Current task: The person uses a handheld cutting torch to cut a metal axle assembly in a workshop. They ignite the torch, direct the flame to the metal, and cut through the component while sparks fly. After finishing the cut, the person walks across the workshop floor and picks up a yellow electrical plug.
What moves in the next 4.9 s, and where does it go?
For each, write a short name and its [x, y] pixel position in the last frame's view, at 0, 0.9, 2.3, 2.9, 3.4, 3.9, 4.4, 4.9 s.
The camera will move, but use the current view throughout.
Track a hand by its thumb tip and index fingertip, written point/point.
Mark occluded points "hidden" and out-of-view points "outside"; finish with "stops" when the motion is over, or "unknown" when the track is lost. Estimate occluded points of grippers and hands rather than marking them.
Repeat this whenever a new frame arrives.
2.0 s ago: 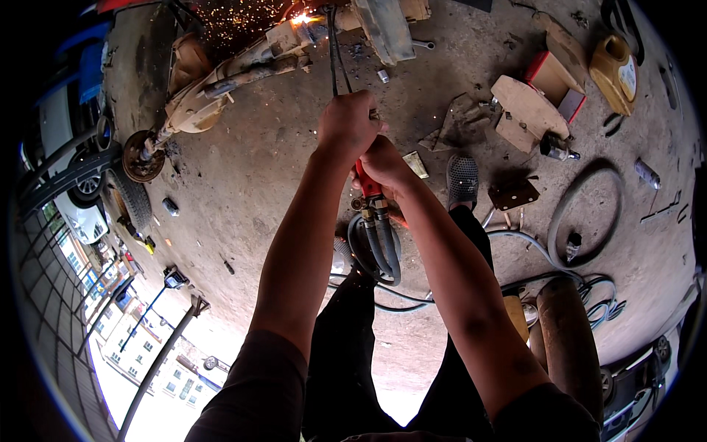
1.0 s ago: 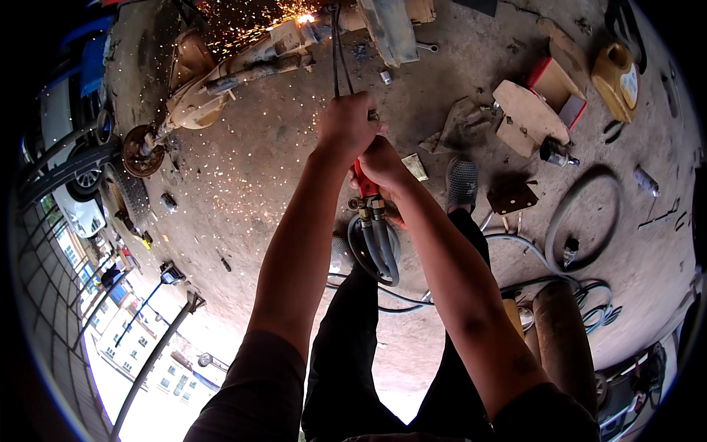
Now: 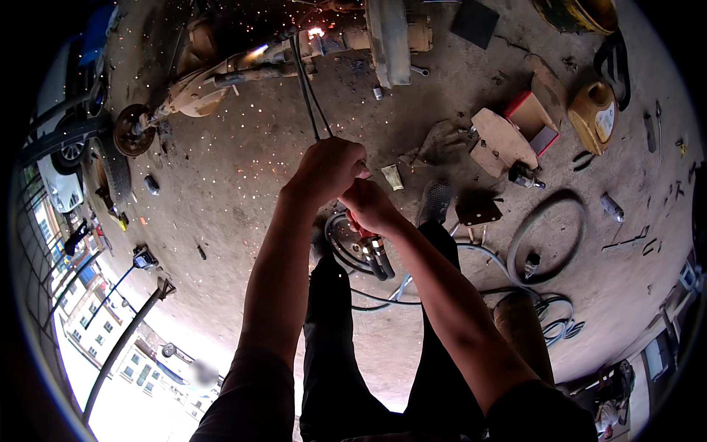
cutting torch with red handle: [353, 214] [384, 208] [375, 153] stops
blue-grey twin gas hose: [365, 266] [374, 277] [388, 246] stops
left hand: [359, 166]/[356, 164] [394, 167]/[390, 162] [389, 125]/[380, 118] stops
right hand: [336, 186]/[342, 197] [368, 185]/[370, 179] [366, 139]/[368, 146] stops

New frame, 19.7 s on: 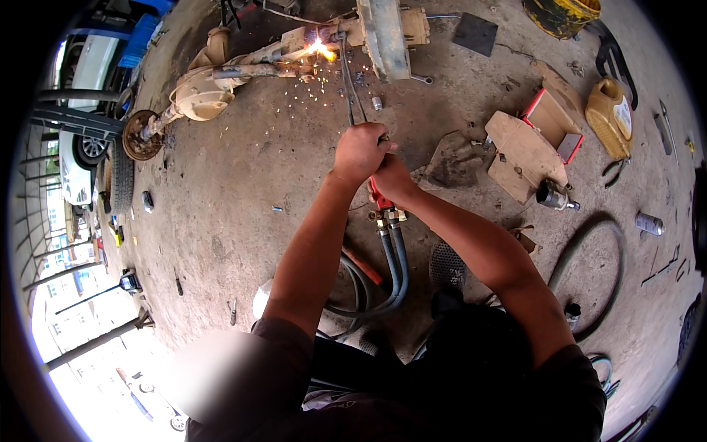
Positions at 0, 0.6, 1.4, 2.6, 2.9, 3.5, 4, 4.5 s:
cutting torch with red handle: [374, 185] [375, 185] [375, 186] [375, 187] [375, 187] [373, 187] [353, 197] [317, 213]
blue-grey twin gas hose: [394, 297] [394, 297] [393, 299] [393, 298] [393, 297] [392, 298] [383, 309] [367, 309]
left hand: [393, 147]/[380, 142] [395, 148]/[381, 141] [393, 149]/[380, 143] [395, 150]/[381, 144] [393, 150]/[381, 144] [392, 150]/[381, 143] [364, 163]/[352, 157] [343, 262]/[326, 261]
right hand: [366, 165]/[367, 170] [367, 166]/[367, 172] [367, 166]/[367, 174] [368, 166]/[368, 174] [367, 167]/[367, 174] [366, 167]/[367, 175] [337, 183]/[344, 196] [298, 214]/[312, 223]

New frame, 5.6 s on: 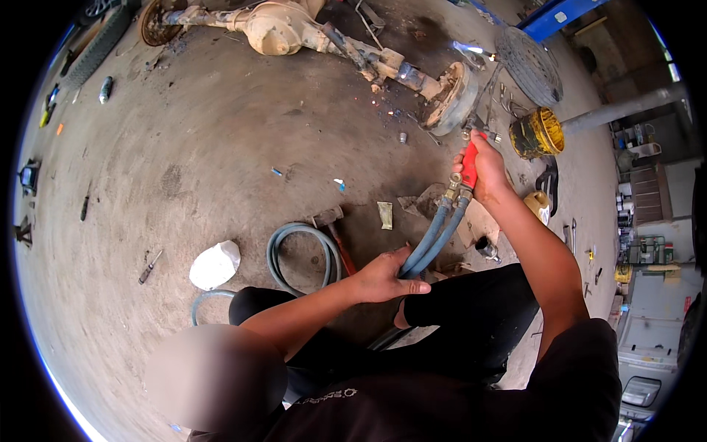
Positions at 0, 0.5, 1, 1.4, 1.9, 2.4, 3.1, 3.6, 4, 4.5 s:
cutting torch with red handle: [472, 155] [441, 163] [436, 127] [443, 162] [453, 169] [435, 160] [442, 158] [442, 156] [452, 147] [432, 175]
blue-grey twin gas hose: [418, 263] [379, 284] [384, 276] [413, 282] [415, 276] [426, 258] [431, 253] [433, 251] [427, 249] [428, 263]
left hand: [425, 289]/[414, 273] [357, 306]/[353, 293] [359, 295]/[351, 292] [389, 299]/[378, 296] [389, 257]/[378, 254] [427, 190]/[420, 185] [441, 209]/[438, 196] [446, 210]/[439, 189] [451, 170]/[439, 153] [450, 160]/[452, 139]
right hand: [473, 130]/[465, 147] [440, 144]/[433, 157] [436, 108]/[425, 119] [440, 145]/[433, 160] [441, 152]/[438, 168] [427, 139]/[424, 159] [432, 138]/[428, 157] [431, 136]/[428, 157] [456, 131]/[443, 140] [417, 161]/[412, 167]

